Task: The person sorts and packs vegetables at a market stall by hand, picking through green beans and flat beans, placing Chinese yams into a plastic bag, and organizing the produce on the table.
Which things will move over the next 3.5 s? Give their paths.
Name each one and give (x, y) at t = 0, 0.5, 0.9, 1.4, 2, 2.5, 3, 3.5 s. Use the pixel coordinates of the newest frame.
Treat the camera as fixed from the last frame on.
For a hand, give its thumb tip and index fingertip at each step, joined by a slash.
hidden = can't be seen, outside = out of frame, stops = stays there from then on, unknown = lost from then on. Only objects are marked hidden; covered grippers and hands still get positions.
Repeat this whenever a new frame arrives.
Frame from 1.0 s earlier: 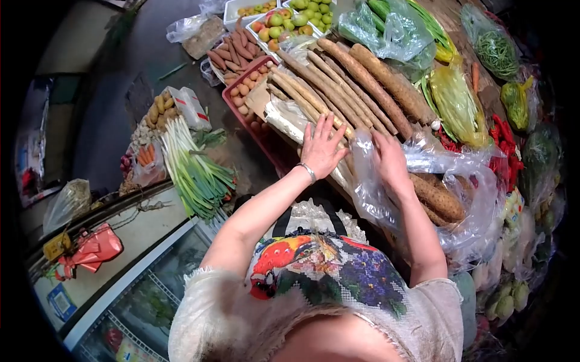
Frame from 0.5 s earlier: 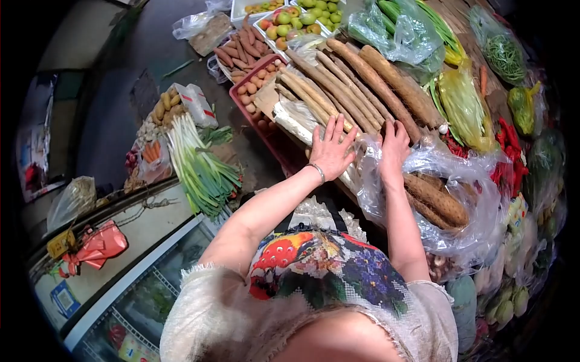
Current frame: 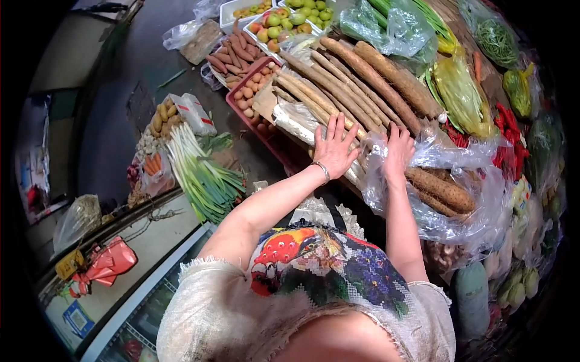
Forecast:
long pale Chinese yam: (353, 87) (353, 87) (357, 87) (352, 80) (342, 35) (319, 69) (358, 107) (360, 111)
right hand: (386, 136)/(395, 123) (388, 134)/(397, 124) (391, 134)/(398, 125) (395, 131)/(400, 122) (367, 70)/(371, 59) (344, 87)/(350, 90) (368, 136)/(373, 131) (409, 208)/(421, 186)

